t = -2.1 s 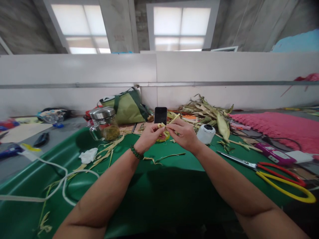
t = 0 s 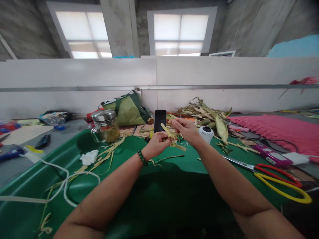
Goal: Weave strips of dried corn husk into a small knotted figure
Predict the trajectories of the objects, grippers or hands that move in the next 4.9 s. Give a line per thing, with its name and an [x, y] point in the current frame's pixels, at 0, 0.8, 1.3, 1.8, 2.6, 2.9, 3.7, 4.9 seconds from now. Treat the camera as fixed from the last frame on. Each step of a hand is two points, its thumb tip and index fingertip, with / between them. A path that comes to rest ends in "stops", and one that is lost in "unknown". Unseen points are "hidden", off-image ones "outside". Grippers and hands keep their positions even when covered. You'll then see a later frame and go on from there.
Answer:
left hand: [174, 138]/[173, 145] [174, 136]/[174, 141] [175, 136]/[171, 141] [174, 136]/[169, 132] [172, 143]/[168, 133] [165, 128]/[162, 133] [167, 133]/[164, 139] [173, 140]/[171, 140]
right hand: [170, 124]/[170, 129] [168, 129]/[173, 132] [178, 116]/[176, 122] [171, 123]/[172, 126] [169, 135]/[178, 136] [169, 137]/[174, 136] [170, 127]/[174, 129] [164, 132]/[170, 135]

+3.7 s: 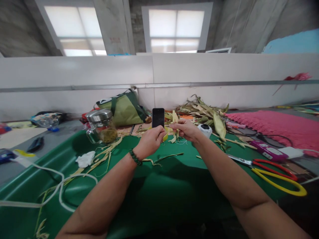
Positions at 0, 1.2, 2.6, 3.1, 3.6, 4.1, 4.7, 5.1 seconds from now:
left hand: [165, 132]/[162, 138] [171, 139]/[170, 139] [167, 131]/[169, 129] [165, 137]/[162, 117] [167, 136]/[166, 121] [171, 135]/[171, 124] [163, 124]/[158, 138] [160, 129]/[159, 128]
right hand: [168, 125]/[172, 127] [162, 131]/[168, 134] [165, 128]/[167, 120] [163, 133]/[166, 132] [167, 127]/[168, 127] [167, 130]/[168, 127] [167, 132]/[172, 130] [167, 128]/[169, 130]

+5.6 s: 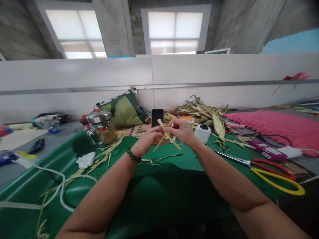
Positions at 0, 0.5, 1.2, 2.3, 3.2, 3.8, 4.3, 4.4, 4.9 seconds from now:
woven corn husk strips: [166, 135] [168, 133] [162, 129] [160, 131] [158, 125] [158, 128] [160, 131] stops
left hand: [167, 133]/[170, 130] [170, 135]/[169, 135] [167, 130]/[163, 134] [162, 130]/[158, 135] [160, 123]/[164, 126] [162, 126]/[159, 132] [166, 132]/[162, 136] [168, 134]/[163, 139] [166, 131]/[166, 137]
right hand: [162, 127]/[169, 129] [169, 121]/[174, 122] [169, 119]/[169, 131] [163, 134]/[170, 142] [165, 127]/[167, 132] [160, 135]/[164, 144] [160, 130]/[166, 137] [162, 128]/[168, 137] [164, 125]/[172, 135]

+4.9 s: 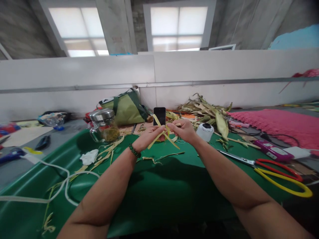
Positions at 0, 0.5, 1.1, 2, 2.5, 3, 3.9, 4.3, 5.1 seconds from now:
woven corn husk strips: [164, 131] [165, 132] [166, 121] [159, 127] [163, 133] [165, 130] [167, 134] [168, 129] [167, 129]
left hand: [168, 129]/[168, 136] [168, 132]/[167, 137] [153, 117]/[154, 125] [163, 125]/[163, 128] [168, 133]/[163, 141] [169, 132]/[166, 135] [172, 136]/[168, 142] [166, 126]/[164, 136] [168, 132]/[169, 126]
right hand: [166, 123]/[174, 133] [166, 125]/[172, 134] [175, 113]/[175, 121] [162, 132]/[168, 138] [166, 123]/[176, 133] [165, 124]/[173, 134] [166, 129]/[172, 134] [169, 121]/[171, 124] [168, 121]/[171, 124]

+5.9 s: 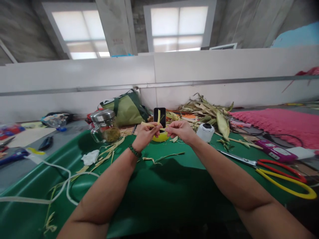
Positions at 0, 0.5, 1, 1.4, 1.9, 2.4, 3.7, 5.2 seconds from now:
woven corn husk strips: [160, 128] [166, 134] [166, 135] [164, 134] [161, 133] [162, 124] [161, 127] [162, 128]
left hand: [165, 125]/[162, 129] [171, 135]/[169, 137] [168, 134]/[167, 138] [168, 133]/[167, 138] [167, 131]/[164, 133] [163, 123]/[164, 124] [167, 130]/[169, 122] [166, 130]/[166, 126]
right hand: [163, 130]/[167, 132] [166, 124]/[171, 128] [168, 123]/[171, 127] [168, 124]/[171, 127] [165, 135]/[166, 136] unknown

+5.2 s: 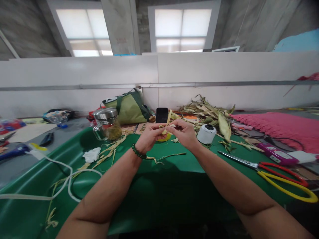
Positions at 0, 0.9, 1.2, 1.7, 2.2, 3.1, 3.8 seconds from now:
left hand: [169, 129]/[169, 125] [165, 126]/[164, 122] [169, 129]/[169, 125] [174, 129]/[172, 132] [172, 128]/[169, 131] [172, 134]/[170, 136] [174, 130]/[171, 130]
right hand: [166, 127]/[168, 130] [168, 132]/[168, 125] [166, 128]/[167, 132] [168, 127]/[173, 133] [169, 128]/[166, 129] [167, 130]/[171, 132] [171, 123]/[172, 122]

